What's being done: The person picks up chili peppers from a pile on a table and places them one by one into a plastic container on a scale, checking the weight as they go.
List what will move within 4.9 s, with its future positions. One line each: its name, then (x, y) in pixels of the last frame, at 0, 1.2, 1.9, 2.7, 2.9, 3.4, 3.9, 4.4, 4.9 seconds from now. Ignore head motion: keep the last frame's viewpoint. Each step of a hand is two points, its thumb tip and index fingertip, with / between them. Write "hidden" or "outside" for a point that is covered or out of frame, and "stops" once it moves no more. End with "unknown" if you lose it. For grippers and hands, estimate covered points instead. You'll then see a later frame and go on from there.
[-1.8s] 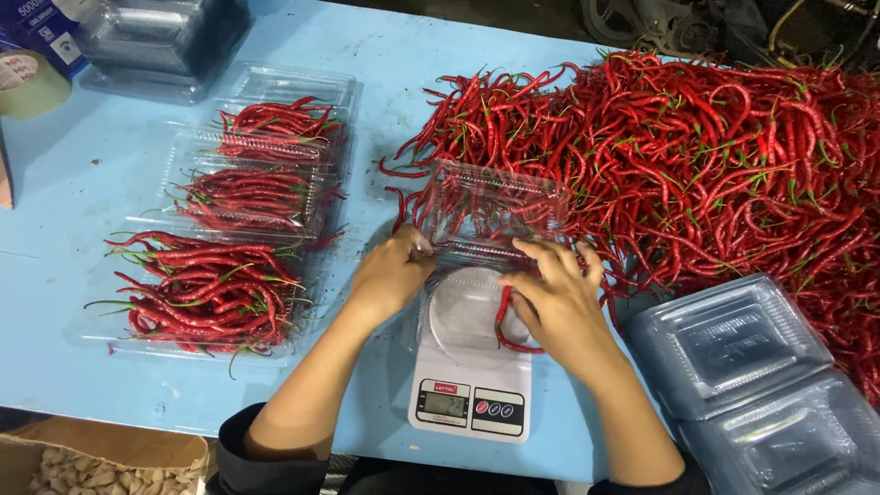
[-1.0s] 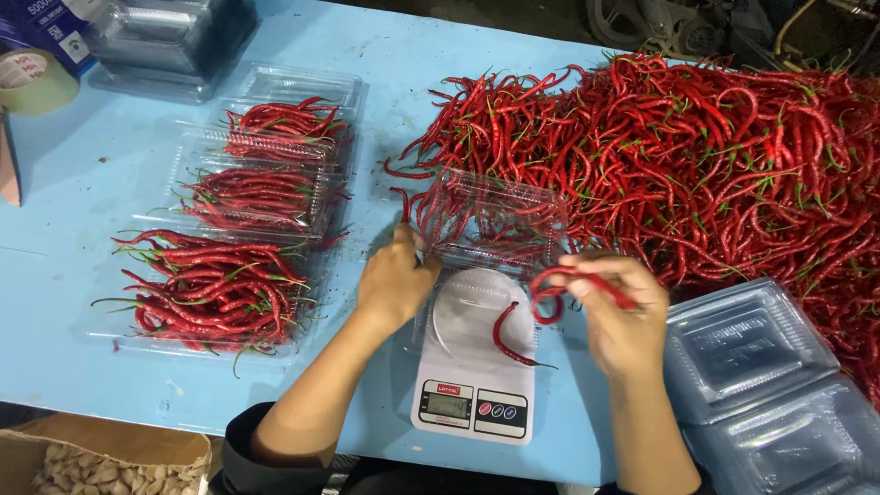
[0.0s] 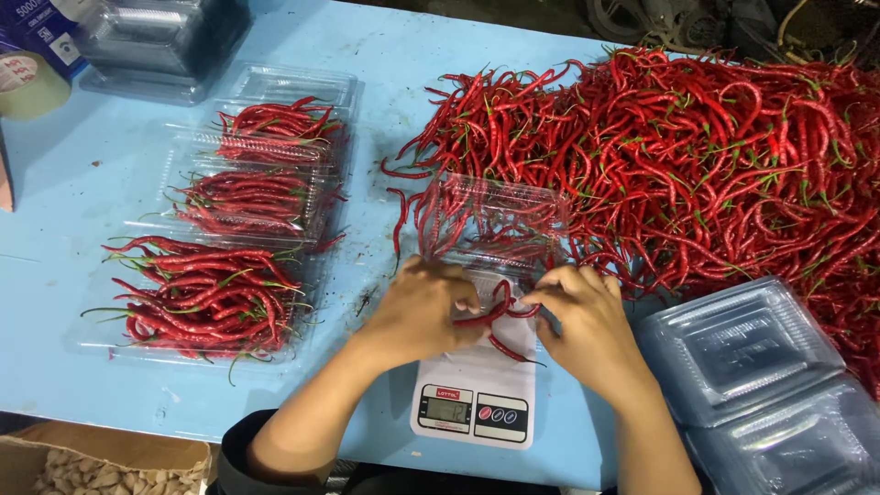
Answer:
curved red chili pepper: (498, 342) (498, 342) (493, 301) (492, 316) (489, 311) (479, 299) (467, 306) stops
long curly red chili pepper: (484, 319) (477, 324) (485, 324) (509, 297) (504, 310) (481, 323) (474, 330) (476, 341) (476, 341)
left hand: (480, 329)/(475, 314) (421, 262)/(434, 248) (462, 263)/(460, 255) (492, 306)/(490, 300) (488, 320)/(493, 310) (470, 291)/(486, 284) (427, 269)/(440, 248) (422, 259)/(417, 236) (417, 255)/(413, 223)
right hand: (540, 320)/(532, 307) (527, 306)/(524, 296) (539, 329)/(518, 303) (534, 324)/(529, 324) (551, 315)/(551, 314) (503, 325)/(491, 319) (507, 335)/(500, 331) (609, 251)/(605, 239) (585, 205)/(585, 205)

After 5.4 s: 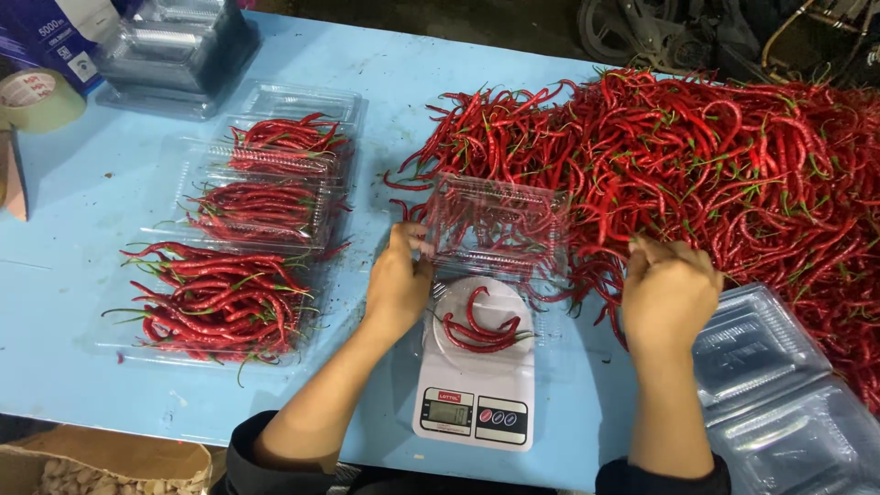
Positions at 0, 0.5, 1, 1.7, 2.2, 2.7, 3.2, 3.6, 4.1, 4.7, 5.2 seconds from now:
wavy red chili pepper: (608, 231) (530, 249) (493, 312) (495, 313) (495, 313) hidden hidden hidden hidden hidden hidden
green-stemmed red chili pepper: hidden hidden hidden hidden (610, 238) (496, 302) (509, 328) stops
hooked red chili pepper: hidden hidden hidden hidden hidden hidden hidden hidden (585, 251) (506, 276) (503, 295)
left hand: (422, 264)/(422, 235) (438, 258)/(437, 236) (458, 275)/(464, 259) (469, 282)/(474, 273) (467, 282)/(473, 273) (461, 270)/(471, 257) (477, 297)/(481, 285) (476, 292)/(480, 275) (492, 332)/(493, 319) (468, 298)/(466, 289) (494, 313)/(488, 300)
right hand: (631, 249)/(644, 254) (576, 272)/(570, 260) (529, 313)/(522, 308) (573, 280)/(566, 269) (638, 239)/(642, 228) (512, 307)/(514, 291) (561, 283)/(554, 270) (567, 272)/(586, 263) (623, 244)/(629, 245) (542, 274)/(555, 271) (540, 282)/(541, 274)

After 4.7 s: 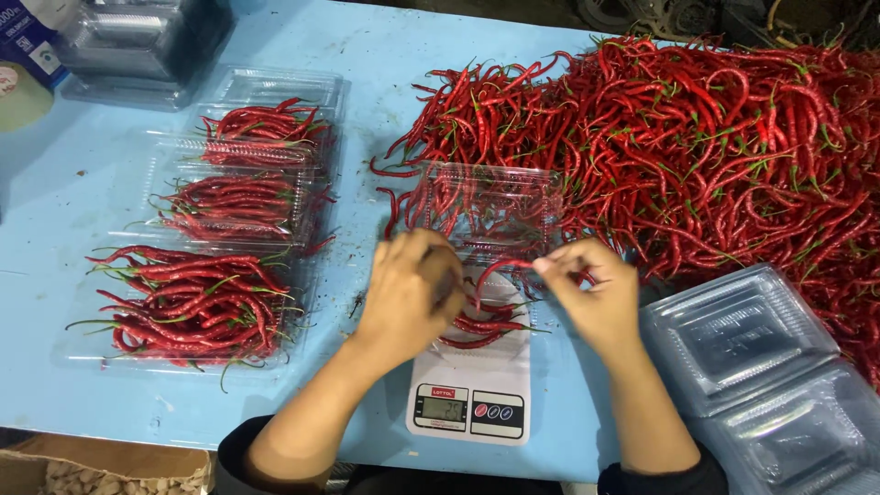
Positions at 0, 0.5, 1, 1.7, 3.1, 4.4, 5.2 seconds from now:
hooked red chili pepper: (496, 267) (493, 288) (484, 288) (482, 286) hidden hidden hidden
red chili pepper: hidden hidden hidden (612, 210) (478, 289) stops
left hand: (456, 292)/(454, 282) (483, 308)/(477, 294) (483, 303)/(475, 278) (477, 294)/(472, 271) (427, 267)/(441, 262) (473, 307)/(473, 289) (475, 304)/(478, 285)
right hand: (534, 263)/(548, 260) (531, 273)/(533, 264) (578, 280)/(583, 260) (629, 225)/(626, 214) (519, 304)/(504, 289) (583, 262)/(606, 225) (625, 229)/(623, 219)

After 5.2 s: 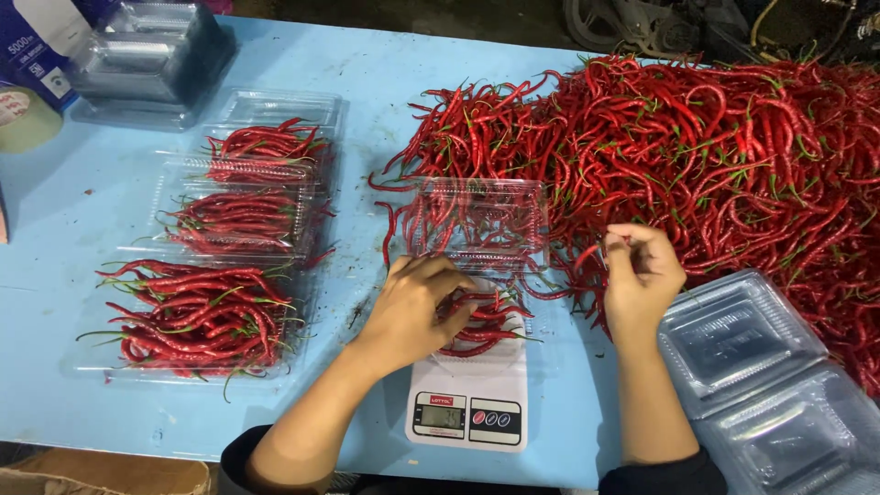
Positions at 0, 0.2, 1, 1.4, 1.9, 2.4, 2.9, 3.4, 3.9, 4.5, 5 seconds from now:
long red chili pepper: (588, 253) (589, 231) (561, 237) (479, 285) (477, 289) (472, 289) (472, 289) (472, 289) hidden hidden hidden
green-stemmed red chili pepper: hidden hidden (580, 221) (500, 266) (540, 259) (528, 280) (525, 282) (530, 261) (471, 289) (473, 287) (485, 285)
left hand: (470, 310)/(473, 293) (468, 307)/(470, 289) (420, 256)/(432, 244) (432, 276)/(435, 268) (438, 291)/(440, 278) (434, 290)/(433, 279) (425, 290)/(423, 282) (406, 263)/(409, 256) (452, 297)/(454, 284) (434, 285)/(432, 276) (446, 292)/(452, 286)
right hand: (613, 237)/(610, 227) (629, 245)/(627, 238) (623, 248)/(628, 243) (528, 290)/(521, 286) (546, 270)/(533, 249) (522, 293)/(512, 282) (517, 294)/(515, 290) (534, 277)/(523, 254) (491, 292)/(483, 285) (504, 293)/(502, 285) (518, 294)/(517, 282)

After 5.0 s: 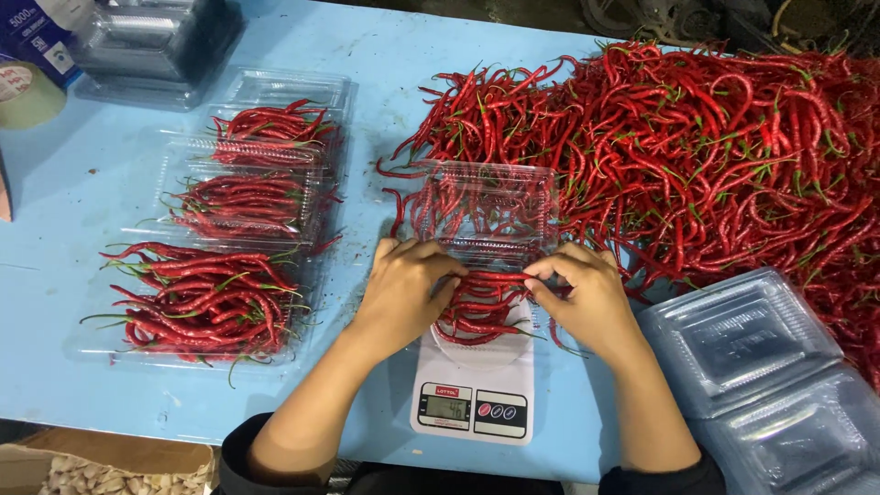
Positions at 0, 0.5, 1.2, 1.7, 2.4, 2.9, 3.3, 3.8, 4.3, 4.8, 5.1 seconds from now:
red chili pepper: hidden hidden hidden (601, 227) (490, 272) (483, 277) (479, 276) (497, 277) stops
thin curved red chili pepper: (554, 333) (554, 333) (554, 333) (554, 333) (554, 333) (554, 333) (554, 333) (554, 333) (547, 309) (546, 320) (546, 320)
left hand: (455, 282)/(462, 276) (454, 281)/(469, 275) (451, 269)/(464, 264) (446, 266)/(458, 260) (462, 278)/(467, 267) (457, 282)/(463, 273) (451, 287)/(457, 278) (455, 274)/(460, 267) (454, 273)/(461, 264) (414, 258)/(408, 227) (418, 263)/(419, 232)
right hand: (529, 286)/(528, 274) (524, 288)/(523, 282) (573, 297)/(569, 289) (611, 244)/(612, 238) (518, 285)/(512, 271) (508, 299)/(502, 282) (505, 303)/(498, 285) (598, 264)/(600, 259) (583, 273)/(600, 270) (598, 275)/(602, 277) (604, 260)/(618, 255)

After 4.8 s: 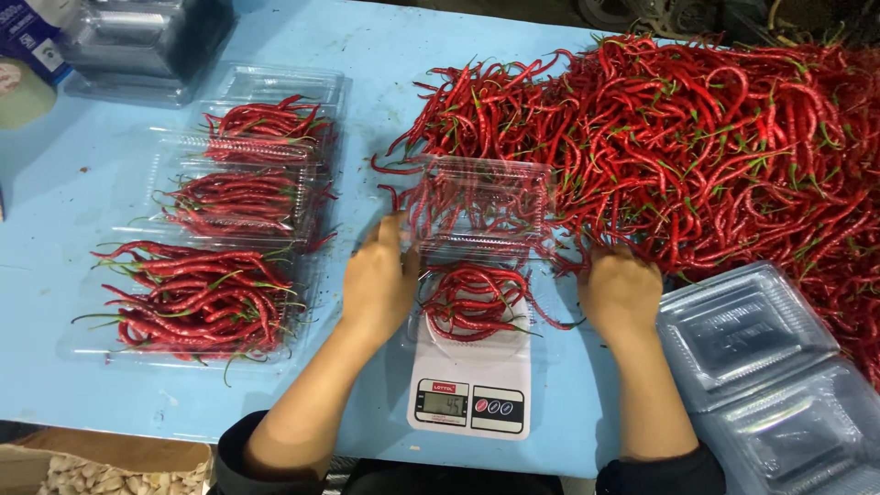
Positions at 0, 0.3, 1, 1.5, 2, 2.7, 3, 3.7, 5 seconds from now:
long red chili pepper: hidden hidden (513, 274) (503, 269) (501, 328) stops
arched red chili pepper: hidden hidden (574, 257) (562, 267) (596, 244) (541, 282) (528, 289) (497, 302) (487, 307)
left hand: (410, 254)/(404, 222) (413, 259)/(415, 228) (471, 269)/(481, 256) (465, 277)/(469, 275) (475, 327)/(481, 319) (482, 292)/(487, 282) (480, 311)/(485, 296) (472, 306)/(479, 296) (461, 270)/(465, 256)
right hand: (594, 269)/(599, 271) (600, 254)/(614, 249) (550, 267)/(545, 255) (534, 281)/(533, 262) (578, 242)/(582, 232) (520, 284)/(516, 267) (505, 293)/(504, 277) (529, 311)/(516, 294) (567, 258)/(569, 249)

